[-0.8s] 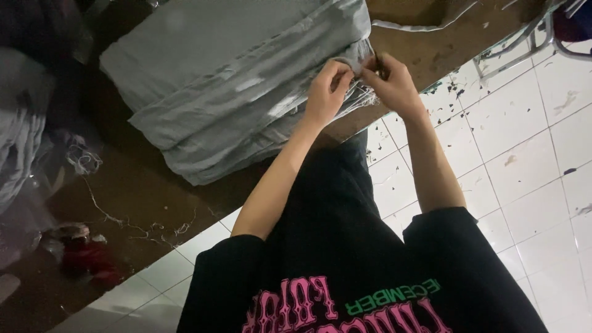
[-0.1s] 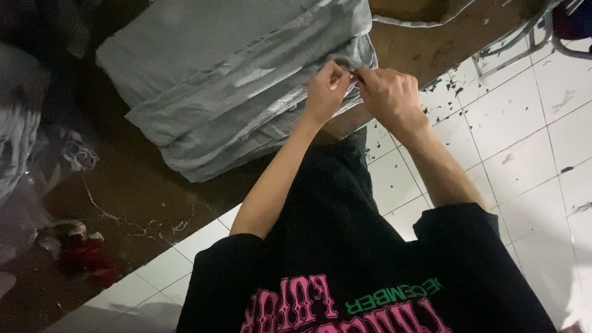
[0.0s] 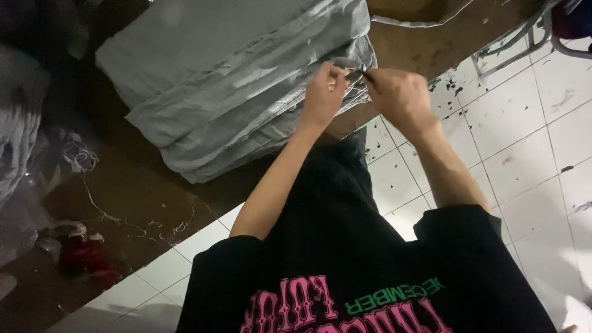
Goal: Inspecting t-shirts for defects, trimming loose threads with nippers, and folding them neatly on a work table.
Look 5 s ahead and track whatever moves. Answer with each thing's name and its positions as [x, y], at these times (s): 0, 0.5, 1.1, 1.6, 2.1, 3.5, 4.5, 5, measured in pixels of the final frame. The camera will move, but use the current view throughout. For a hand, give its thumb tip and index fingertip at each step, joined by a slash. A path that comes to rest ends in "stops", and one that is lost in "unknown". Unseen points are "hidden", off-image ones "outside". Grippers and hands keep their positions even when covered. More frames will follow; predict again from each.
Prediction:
dark thread nippers: [364, 74] [374, 60] [389, 69] [395, 46] [351, 5] [380, 71] [410, 90] [415, 90]
gray t-shirt: [254, 107] [257, 104] [262, 117] [255, 118] [243, 86] [236, 66] stops
gray t-shirt: hidden hidden hidden hidden [246, 126] [246, 126] [270, 120] [268, 112]
left hand: [344, 74]/[344, 79] [358, 147]/[365, 138] [163, 168]/[154, 171] [156, 175]/[138, 168] [130, 131]/[108, 118] [204, 162]/[177, 150] [183, 182]/[176, 181] [191, 163]/[171, 159]
right hand: [364, 76]/[377, 90] [363, 75]/[369, 53] [384, 74]/[382, 74] [375, 57]/[376, 48] [342, 12]/outside [369, 67]/[370, 65] [399, 89]/[398, 88] [407, 86]/[408, 79]

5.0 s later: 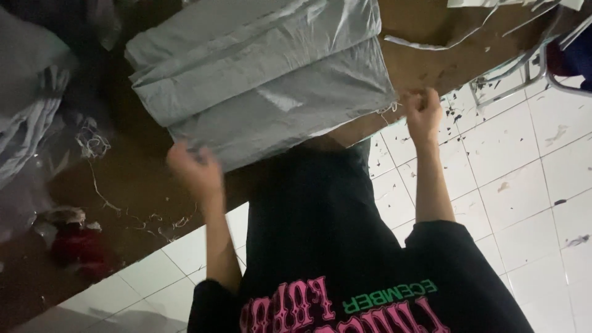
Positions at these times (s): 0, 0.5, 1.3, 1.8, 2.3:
dark thread nippers: [421, 100] [421, 122] [410, 103] [400, 112] [395, 102]
left hand: [204, 150]/[186, 144] [294, 135]/[285, 113] [379, 107]/[382, 104] [384, 102]/[383, 103] [384, 102]/[383, 105]
right hand: [414, 96]/[415, 90] [418, 124]/[417, 132] [395, 100]/[394, 108] [388, 110]/[389, 108] [391, 106]/[402, 109]

